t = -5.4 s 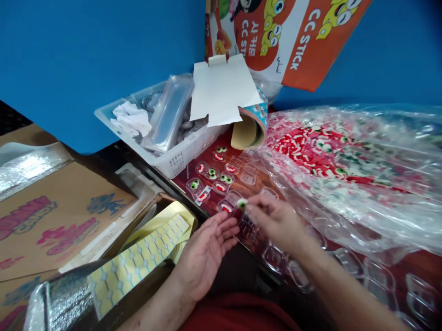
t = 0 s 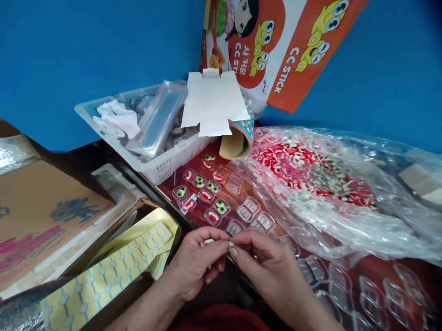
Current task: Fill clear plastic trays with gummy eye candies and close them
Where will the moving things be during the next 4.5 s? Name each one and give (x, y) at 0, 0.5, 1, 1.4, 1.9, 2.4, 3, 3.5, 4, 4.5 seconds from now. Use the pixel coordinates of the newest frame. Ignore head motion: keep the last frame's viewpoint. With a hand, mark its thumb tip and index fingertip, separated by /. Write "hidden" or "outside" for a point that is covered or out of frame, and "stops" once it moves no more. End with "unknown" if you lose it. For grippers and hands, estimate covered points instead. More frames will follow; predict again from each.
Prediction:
handful of eye and teeth gummies: (209, 242) (207, 235) (200, 216) (206, 217) (188, 205) (193, 202) (196, 214) (217, 228) (212, 223) (224, 237)
green gummy eye: hidden (235, 251) (230, 230) (229, 225) (227, 169) stops
green gummy eye: hidden hidden (223, 224) (222, 221) (202, 204) (208, 203) (227, 170) stops
left hand: (230, 239)/(228, 239) (233, 237)/(227, 237) (222, 224)/(217, 219) (227, 224)/(221, 217) (204, 201)/(195, 197) (210, 201)/(202, 200) (199, 201)/(205, 194) (225, 212)/(225, 202) (218, 216)/(222, 201) (231, 227)/(233, 210)
right hand: (232, 245)/(229, 246) (232, 247)/(233, 246) (229, 235)/(228, 225) (229, 228)/(227, 228) (229, 169)/(227, 170) (224, 172)/(220, 175) (230, 168)/(226, 168) (236, 200)/(232, 206) (240, 175)/(235, 176) (233, 225)/(231, 230)

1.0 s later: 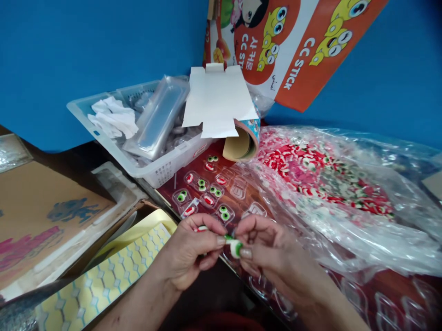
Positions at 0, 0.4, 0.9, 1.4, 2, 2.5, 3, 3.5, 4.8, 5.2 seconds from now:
handful of eye and teeth gummies: (202, 229) (209, 230) (188, 215) (194, 212) (197, 224) (220, 240) (215, 235) (228, 251) (230, 274) (213, 249)
green gummy eye: (236, 248) (234, 240) (231, 172) (228, 171) stops
green gummy eye: (228, 239) (226, 235) (204, 215) (211, 213) (231, 173) stops
left hand: (226, 240)/(221, 233) (232, 240)/(225, 230) (206, 212)/(196, 206) (213, 212)/(204, 210) (201, 209)/(208, 201) (229, 223)/(229, 211) (222, 228)/(226, 210) (236, 240)/(238, 220) (241, 237)/(248, 241) (223, 239)/(227, 225)
right hand: (234, 255)/(233, 242) (234, 245)/(232, 243) (234, 172)/(231, 173) (229, 177)/(224, 180) (235, 171)/(230, 171) (241, 210)/(237, 215) (246, 179)/(240, 180) (238, 238)/(235, 243) (242, 251)/(229, 252) (253, 202)/(249, 201)

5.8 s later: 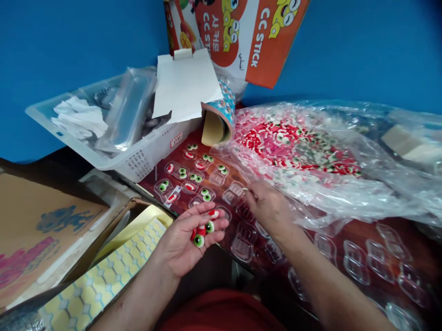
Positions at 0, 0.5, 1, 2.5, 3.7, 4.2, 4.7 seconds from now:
handful of eye and teeth gummies: (204, 230) (212, 250) (196, 228) (197, 232) (209, 253) (192, 242) (196, 243)
red and white gummy teeth: (214, 214) (231, 229) (216, 178) stops
red and white gummy teeth: hidden hidden hidden hidden (216, 234) (226, 197) (224, 202)
left hand: (211, 219)/(211, 205) (227, 226)/(231, 214) (199, 206)/(208, 205) (205, 223)/(207, 202) (218, 239)/(222, 209) (201, 231)/(204, 208) (198, 233)/(200, 208)
right hand: (249, 191)/(244, 193) (240, 232)/(230, 231) (221, 177)/(218, 180) (245, 187)/(243, 189) (230, 229)/(222, 230) (232, 199)/(233, 204) (202, 256)/(194, 249)

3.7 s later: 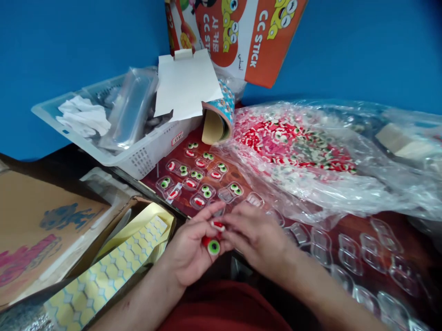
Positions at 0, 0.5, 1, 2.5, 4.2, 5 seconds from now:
handful of eye and teeth gummies: (211, 244) (195, 234) (199, 235) (187, 248) hidden hidden
red and white gummy teeth: (218, 225) (227, 193) stops
left hand: (220, 230)/(223, 203) (204, 224)/(206, 202) (201, 226)/(202, 202) (186, 226)/(194, 221) (344, 154)/(337, 151) (334, 160)/(328, 155)
right hand: (231, 221)/(224, 223) (233, 194)/(234, 199) (205, 247)/(197, 240) (218, 221)/(217, 225) (360, 201)/(354, 204) (365, 206)/(357, 208)

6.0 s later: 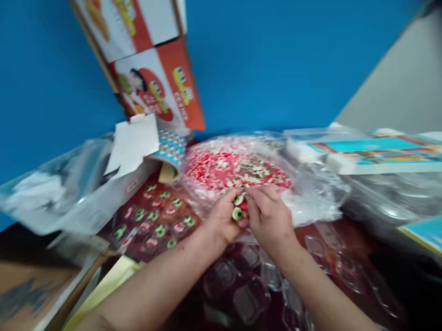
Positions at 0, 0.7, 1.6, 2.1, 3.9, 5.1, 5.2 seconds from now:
handful of eye and teeth gummies: hidden (141, 301) (131, 318) (146, 308) (155, 306) (194, 323) (191, 320)
green gummy eye: hidden hidden hidden hidden hidden (205, 298) (208, 289)
right hand: (250, 197)/(241, 194) (147, 270)/(154, 269) (154, 275)/(152, 276) (192, 254)/(192, 254) unknown

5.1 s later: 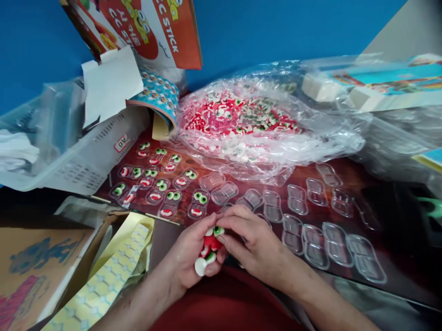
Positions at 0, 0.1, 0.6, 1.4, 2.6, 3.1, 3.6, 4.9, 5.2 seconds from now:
handful of eye and teeth gummies: (209, 249) (206, 247) (193, 257) (178, 238) (184, 235) (183, 235) (184, 238) (190, 237) (192, 232)
green gummy eye: (218, 231) (221, 222) (217, 200) (214, 179) (208, 184) stops
clear plastic tray: (212, 181) (212, 181) (212, 181) (212, 181) (210, 168) (211, 183) (207, 182) stops
left hand: (216, 213)/(226, 225) (218, 215)/(224, 219) (213, 233)/(215, 241) (189, 209)/(189, 220) (194, 209)/(204, 207) (193, 209)/(202, 208) (194, 211)/(203, 210) (200, 208)/(206, 210) (198, 207)/(210, 205)
right hand: (224, 232)/(211, 234) (227, 227)/(215, 225) (220, 244)/(205, 240) (218, 178)/(215, 182) (220, 164)/(217, 166) (222, 178)/(219, 180) (218, 180)/(213, 178) (235, 190)/(231, 195) (229, 194)/(223, 195)

